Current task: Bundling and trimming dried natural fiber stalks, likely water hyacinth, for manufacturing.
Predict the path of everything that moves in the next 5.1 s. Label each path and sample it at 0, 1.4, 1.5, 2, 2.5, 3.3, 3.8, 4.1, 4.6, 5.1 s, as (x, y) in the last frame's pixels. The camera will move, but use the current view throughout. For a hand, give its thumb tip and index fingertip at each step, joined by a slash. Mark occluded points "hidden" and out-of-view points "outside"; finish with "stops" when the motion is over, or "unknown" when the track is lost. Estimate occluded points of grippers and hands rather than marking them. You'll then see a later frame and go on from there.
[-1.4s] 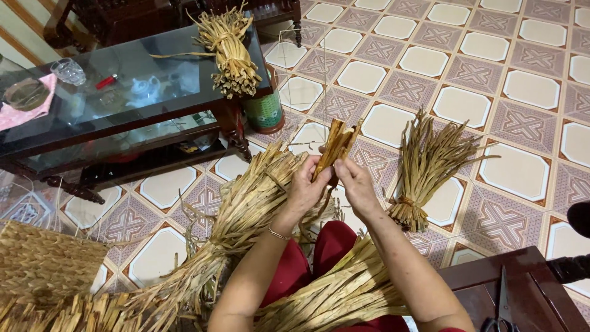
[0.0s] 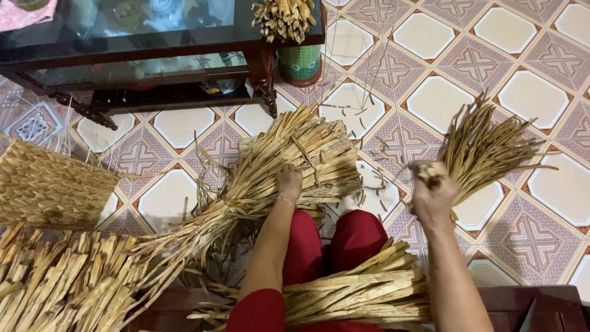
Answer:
small bunch of dried stalks: (429, 175) (346, 171) (347, 170) (350, 164) (373, 153) (448, 147) (348, 158) (393, 148) (516, 137) (381, 161)
left hand: (296, 179)/(296, 171) (318, 178)/(324, 180) (319, 183)/(322, 184) (333, 177)/(334, 172) (312, 171)/(309, 173) (282, 170)/(276, 168) (302, 169)/(304, 165) (297, 168)/(297, 165) (292, 178)/(287, 172) (296, 176)/(289, 169)
right hand: (416, 165)/(416, 165) (352, 146)/(338, 149) (350, 145)/(339, 146) (341, 148)/(338, 141) (391, 123)/(386, 122) (442, 127)/(444, 124) (346, 137)/(340, 142) (424, 111)/(420, 110) (491, 109)/(510, 115) (373, 141)/(372, 139)

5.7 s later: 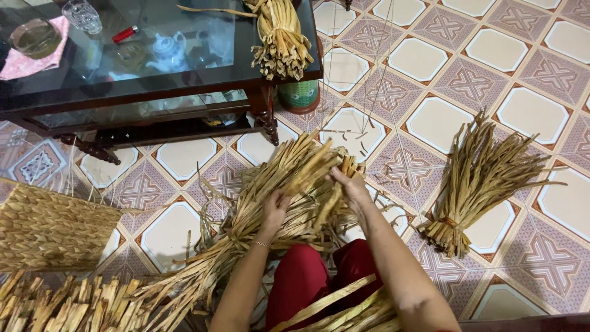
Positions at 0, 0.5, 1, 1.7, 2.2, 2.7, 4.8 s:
small bunch of dried stalks: (336, 189) (341, 181) (462, 130) (554, 116) (540, 149) (528, 178) (505, 153)
left hand: (289, 197)/(285, 190) (285, 224)/(277, 203) (268, 222)/(265, 214) (263, 204)/(264, 201) (275, 201)/(268, 197) (273, 208)/(272, 203) (270, 197)/(267, 182)
right hand: (333, 168)/(332, 168) (339, 158)/(343, 156) (520, 94)/(518, 99) outside unknown

